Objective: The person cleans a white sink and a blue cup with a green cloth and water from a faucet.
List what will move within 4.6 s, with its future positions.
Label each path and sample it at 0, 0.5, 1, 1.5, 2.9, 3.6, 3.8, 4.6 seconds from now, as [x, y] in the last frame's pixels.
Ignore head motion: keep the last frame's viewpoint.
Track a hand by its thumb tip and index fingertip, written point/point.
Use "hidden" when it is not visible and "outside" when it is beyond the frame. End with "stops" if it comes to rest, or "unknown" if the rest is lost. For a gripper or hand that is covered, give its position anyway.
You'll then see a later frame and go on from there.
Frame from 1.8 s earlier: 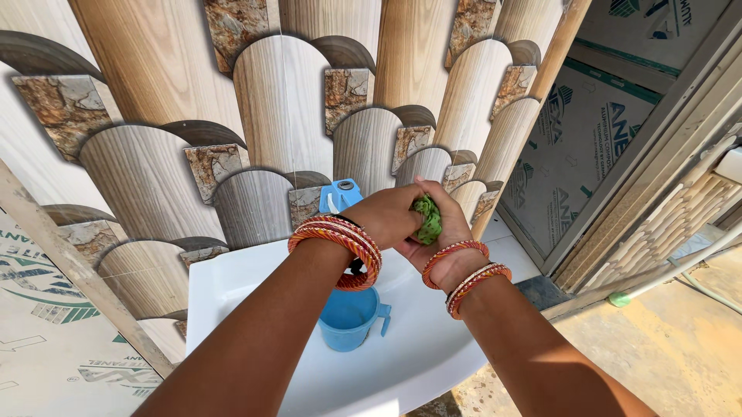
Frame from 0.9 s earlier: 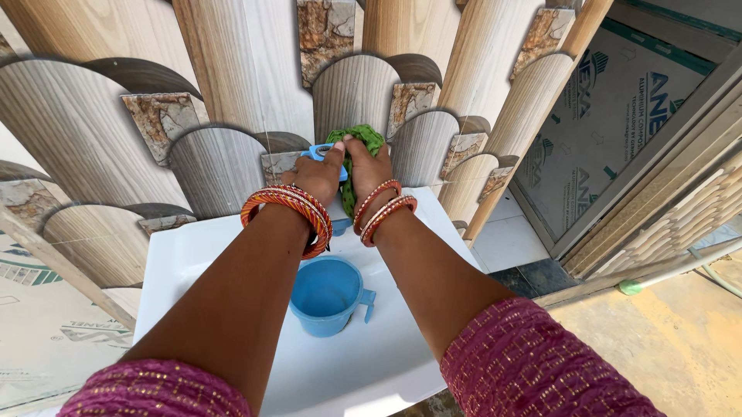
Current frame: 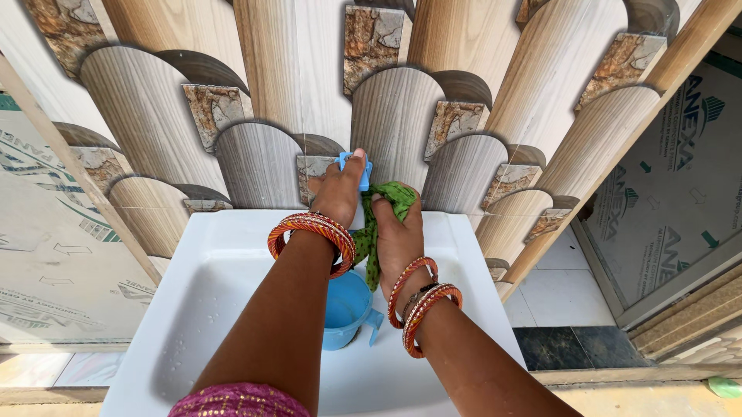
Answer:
green cloth: [384, 211] [387, 208] [379, 197] [376, 236] [328, 194] [332, 216] [308, 245] [437, 257]
left hand: [356, 151]/[345, 167] [358, 151]/[346, 171] [354, 152]/[346, 169] [356, 144]/[353, 161] [329, 174]/[336, 187] [330, 197]/[334, 204] [301, 218]/[308, 234] [416, 232]/[419, 238]
right hand: [380, 201]/[388, 187] [378, 202]/[383, 189] [375, 186]/[383, 176] [370, 216]/[381, 210] [334, 152]/[343, 159] [328, 147]/[337, 155] [323, 145]/[336, 150] [439, 227]/[435, 220]

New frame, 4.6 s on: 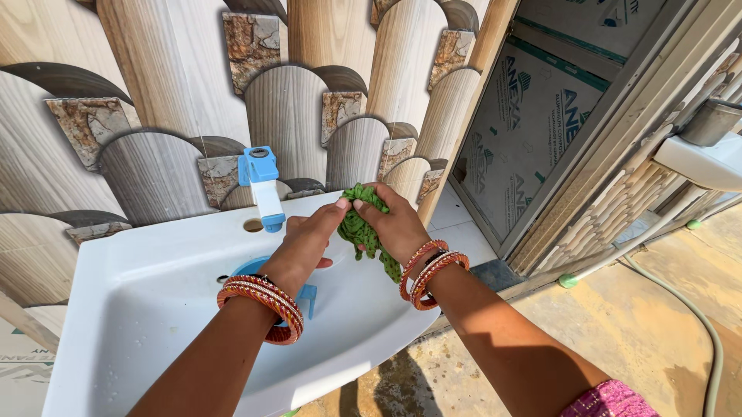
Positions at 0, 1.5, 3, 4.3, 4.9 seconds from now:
green cloth: [362, 222] [321, 204] [382, 193] [363, 209] [393, 227]
left hand: [341, 204]/[344, 212] [255, 255]/[258, 227] [318, 239]/[321, 211] [321, 235]/[334, 201] [334, 243]/[346, 203]
right hand: [359, 197]/[354, 194] [344, 209]/[334, 195] [381, 205]/[384, 192] [367, 234]/[362, 221] [398, 243]/[394, 230]

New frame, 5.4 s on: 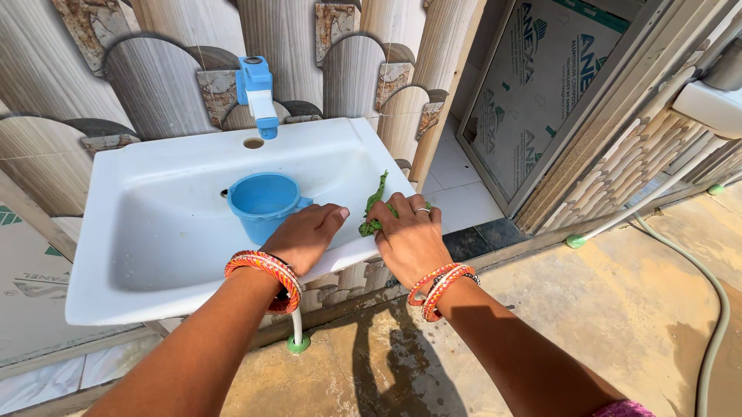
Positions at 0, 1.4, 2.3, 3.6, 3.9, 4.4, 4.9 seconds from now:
green cloth: [374, 213] [302, 258] [281, 249] [149, 258] [175, 222] [149, 223] [144, 236]
left hand: [339, 214]/[342, 218] [166, 292]/[181, 282] [156, 277]/[156, 253] [113, 220]/[70, 169] [109, 218]/[71, 171] [101, 209]/[71, 172] [94, 203]/[76, 171]
right hand: [381, 234]/[375, 220] [312, 269]/[308, 249] [284, 255]/[293, 241] [135, 264]/[140, 250] [177, 221]/[187, 209] [159, 243]/[154, 222] [151, 255]/[147, 229]

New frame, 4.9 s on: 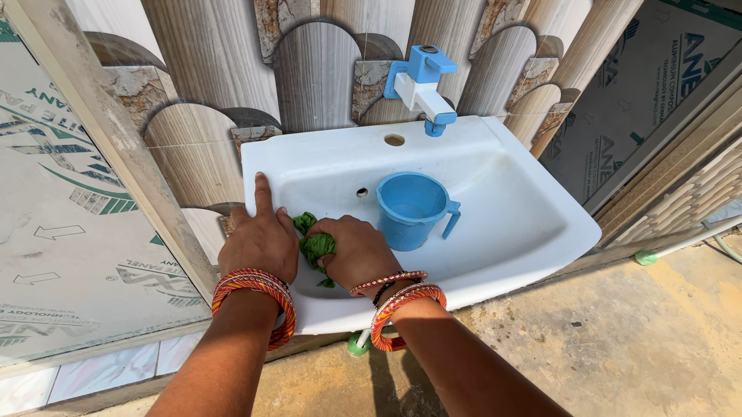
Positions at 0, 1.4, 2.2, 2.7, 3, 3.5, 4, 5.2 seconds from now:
green cloth: [315, 244] [320, 214] [428, 260] [370, 318] [518, 280] [382, 320] [463, 307] [400, 341]
left hand: [280, 208]/[255, 174] [269, 210]/[256, 180] [399, 286]/[403, 250] [347, 300]/[342, 282] [493, 265]/[472, 263] [355, 330]/[350, 309] [448, 343]/[426, 275] [358, 396]/[372, 311]
right hand: [325, 265]/[317, 237] [330, 241]/[326, 207] [413, 272]/[413, 260] [354, 324]/[361, 290] [504, 277]/[502, 261] [377, 341]/[385, 300] [479, 341]/[462, 282] [410, 378]/[404, 326]

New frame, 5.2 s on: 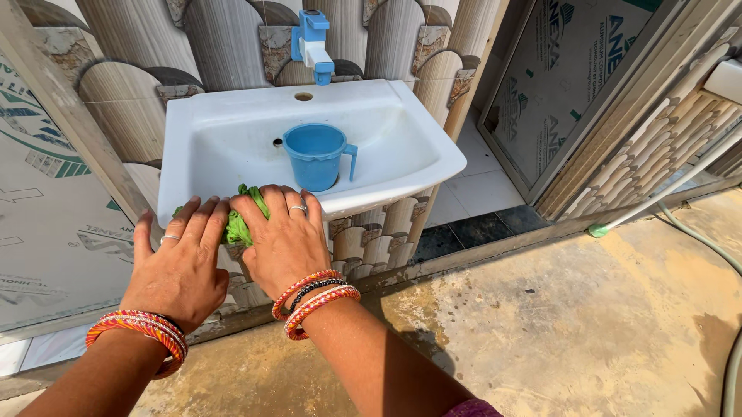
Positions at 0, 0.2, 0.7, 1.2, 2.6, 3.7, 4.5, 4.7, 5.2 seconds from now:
green cloth: [241, 218] [363, 218] [318, 238] [349, 227] [437, 150] [418, 98] [395, 66] [411, 106] [385, 20]
left hand: [219, 270]/[222, 198] [328, 262]/[345, 202] [324, 207]/[329, 189] [322, 203]/[324, 194] [389, 174]/[377, 185] [435, 115]/[428, 98] [409, 78]/[390, 69] [424, 117]/[406, 109] [397, 46]/[382, 32]
right hand: [255, 250]/[241, 204] [359, 244]/[370, 204] [317, 222]/[286, 210] [377, 212]/[354, 204] [432, 165]/[446, 142] [427, 124]/[419, 107] [397, 86]/[390, 74] [416, 124]/[407, 119] [389, 21]/[393, 11]

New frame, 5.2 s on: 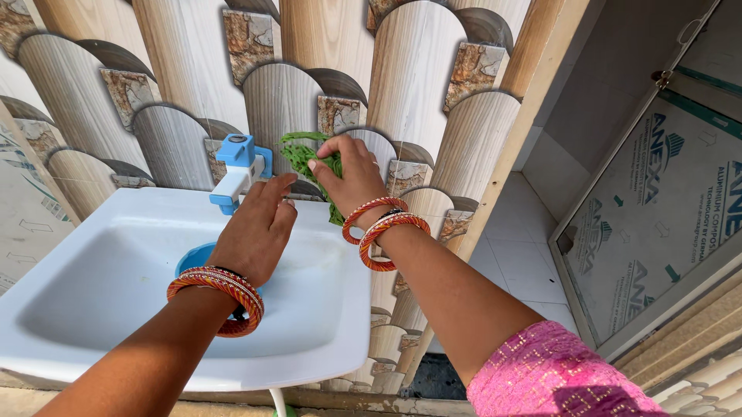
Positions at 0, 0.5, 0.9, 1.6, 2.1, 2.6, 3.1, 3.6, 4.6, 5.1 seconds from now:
green cloth: [311, 162] [297, 182] [297, 189] [278, 186] [294, 206] [281, 188] [279, 197] [287, 203] [276, 207] [303, 196]
left hand: [287, 205]/[291, 180] [299, 202]/[288, 185] [341, 204]/[322, 194] [311, 200]/[296, 194] [305, 199]/[291, 194] [304, 197]/[283, 193] [306, 202]/[282, 209] [298, 203]/[274, 206] [303, 210]/[274, 210] [327, 207]/[304, 211]
right hand: [313, 165]/[326, 152] [290, 213]/[285, 194] [315, 219]/[318, 203] [294, 223]/[295, 213] [291, 230]/[289, 213] [291, 229]/[281, 201] [300, 243]/[286, 228] [289, 248]/[266, 230] [299, 254]/[270, 224] [330, 236]/[312, 213]

